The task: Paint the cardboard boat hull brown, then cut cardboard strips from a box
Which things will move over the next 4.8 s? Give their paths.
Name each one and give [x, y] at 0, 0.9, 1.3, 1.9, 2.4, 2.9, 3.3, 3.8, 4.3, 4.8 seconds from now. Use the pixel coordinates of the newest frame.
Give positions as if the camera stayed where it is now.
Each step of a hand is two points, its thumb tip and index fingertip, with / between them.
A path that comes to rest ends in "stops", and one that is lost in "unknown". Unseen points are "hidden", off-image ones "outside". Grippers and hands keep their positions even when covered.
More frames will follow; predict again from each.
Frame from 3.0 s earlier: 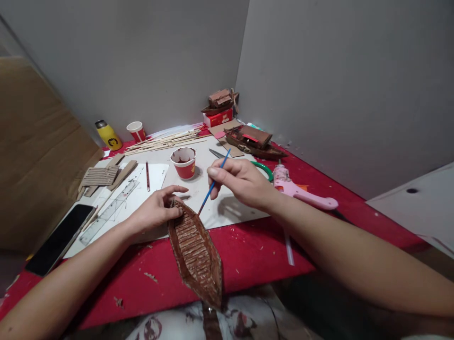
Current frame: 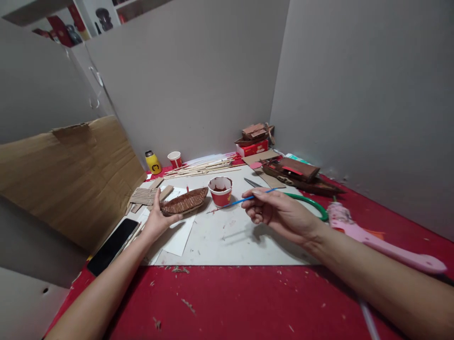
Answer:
brown cardboard boat hull: [185, 202] [179, 209] [176, 213] [180, 223] [208, 205] [217, 208] [217, 212] [218, 212] [235, 228] [236, 231]
blue paintbrush: [243, 199] [243, 200] [244, 201] [260, 197] [310, 176] [285, 182] [285, 181] [294, 182] [249, 174] [226, 171]
right hand: [249, 194]/[245, 196] [254, 193]/[245, 195] [255, 193]/[245, 196] [258, 195]/[254, 195] [303, 175]/[288, 171] [275, 183]/[265, 174] [277, 183]/[266, 174] [280, 186]/[269, 172] unknown

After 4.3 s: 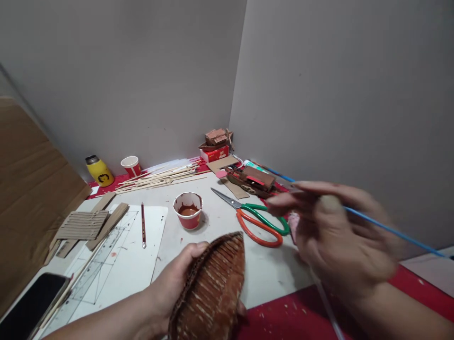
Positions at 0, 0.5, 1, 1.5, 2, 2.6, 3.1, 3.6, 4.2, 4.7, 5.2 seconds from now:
brown cardboard boat hull: [211, 288] [212, 288] [191, 273] [179, 252] [183, 263] [185, 272] stops
blue paintbrush: [222, 201] [193, 190] [188, 176] [233, 176] [238, 225] [236, 220] [234, 217] [232, 224] [235, 215] [237, 212] [228, 217]
red paper cup of brown paint: [189, 211] [190, 212] [185, 189] stops
left hand: [204, 240]/[238, 278] [211, 257]/[229, 272] [191, 229]/[218, 248] [177, 212]/[198, 222] [187, 221]/[208, 232] [189, 224]/[213, 239] [190, 224]/[213, 239] [191, 224]/[212, 236] stops

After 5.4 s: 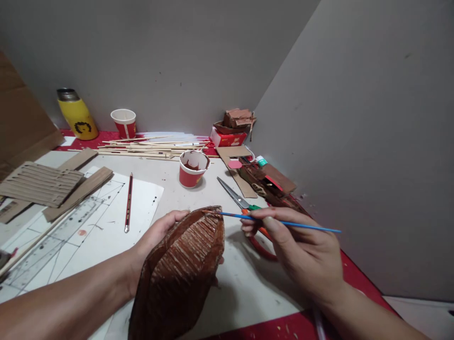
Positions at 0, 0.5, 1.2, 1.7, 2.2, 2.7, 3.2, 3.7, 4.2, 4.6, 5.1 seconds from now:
blue paintbrush: [273, 222] [269, 229] [287, 241] [266, 239] [251, 252] [243, 259] [243, 267] [253, 244] [267, 224] [260, 231] [256, 229]
left hand: [190, 217]/[218, 235] [192, 217]/[218, 236] [193, 216]/[216, 230] [195, 218]/[220, 234] [194, 218]/[219, 235] [195, 220]/[218, 237] [195, 221]/[217, 241] [192, 219]/[221, 238] [194, 218]/[220, 240] [193, 219]/[221, 238] [195, 221]/[223, 243]
right hand: [264, 219]/[250, 215] [261, 224]/[251, 219] [262, 241]/[254, 229] [253, 240]/[245, 234] [245, 245]/[232, 238] [240, 253]/[226, 249] [245, 260]/[226, 251] [247, 242]/[238, 235] [252, 224]/[244, 220] [252, 227]/[241, 222] [246, 232]/[236, 230]

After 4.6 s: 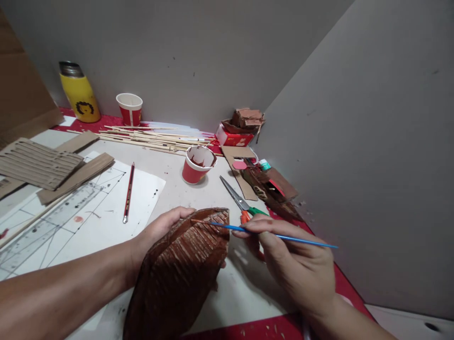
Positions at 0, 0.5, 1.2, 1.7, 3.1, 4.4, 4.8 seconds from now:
brown cardboard boat hull: [179, 272] [181, 273] [181, 271] [181, 269] [182, 270] [198, 269] [201, 270]
blue paintbrush: [268, 235] [263, 232] [262, 245] [265, 230] [284, 233] [299, 263] [313, 263]
left hand: [196, 215]/[223, 237] [198, 218]/[226, 243] [199, 218]/[225, 239] [198, 216]/[225, 240] [195, 215]/[223, 238] [207, 227]/[215, 230] [207, 220]/[222, 237]
right hand: [259, 230]/[250, 224] [251, 233]/[242, 231] [250, 244]/[242, 239] [253, 232]/[242, 228] [265, 230]/[257, 227] [265, 250]/[259, 243] [273, 251]/[271, 247]

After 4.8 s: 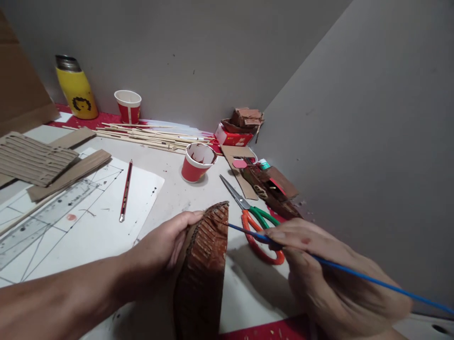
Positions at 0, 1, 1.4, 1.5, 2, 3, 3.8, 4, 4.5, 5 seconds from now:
brown cardboard boat hull: [202, 271] [187, 268] [187, 269] [187, 269] [187, 268] [187, 269] [190, 272] [190, 272] [189, 267] [188, 269]
blue paintbrush: [323, 262] [308, 255] [324, 263] [326, 266] [317, 258] [326, 274] [326, 285] [330, 266] [317, 278] [306, 282]
left hand: [208, 217]/[224, 236] [200, 211]/[215, 229] [199, 210]/[214, 231] [198, 210]/[214, 231] [198, 212]/[215, 233] [200, 212]/[218, 233] [202, 214]/[214, 230] [204, 215]/[215, 229] [207, 214]/[216, 218] [204, 205]/[216, 217]
right hand: [278, 250]/[276, 245] [281, 247]/[272, 243] [284, 245]/[276, 244] [283, 245]/[275, 243] [284, 244]/[276, 242] [291, 252]/[284, 255] [285, 259]/[280, 269] [289, 254]/[284, 264] [279, 257]/[273, 262] [278, 270]/[270, 278]

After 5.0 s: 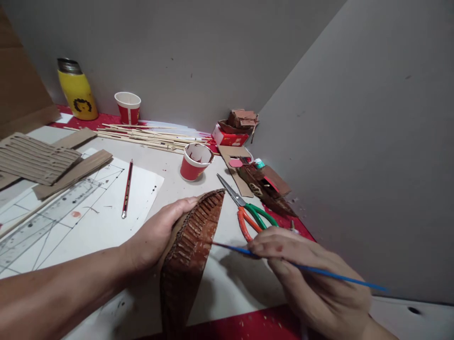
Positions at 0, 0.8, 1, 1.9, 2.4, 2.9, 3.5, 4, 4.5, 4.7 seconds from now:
brown cardboard boat hull: [188, 258] [188, 252] [188, 251] [189, 254] [189, 254] [188, 254] [184, 250] [181, 248] [176, 242] [172, 234]
blue paintbrush: [292, 264] [286, 282] [290, 265] [283, 269] [282, 275] [283, 283] [286, 242] [282, 239] [279, 236] [284, 234]
left hand: [203, 200]/[214, 211] [201, 199]/[211, 206] [200, 200]/[206, 210] [201, 201]/[207, 212] [202, 200]/[209, 211] [200, 200]/[210, 208] [194, 193]/[203, 207] [188, 190]/[198, 201] [185, 186]/[199, 202] [183, 183]/[201, 199]
right hand: [269, 257]/[261, 262] [262, 269]/[251, 275] [270, 263]/[260, 264] [261, 263]/[251, 266] [259, 269]/[245, 268] [265, 277]/[250, 276] [274, 241]/[266, 236] unknown

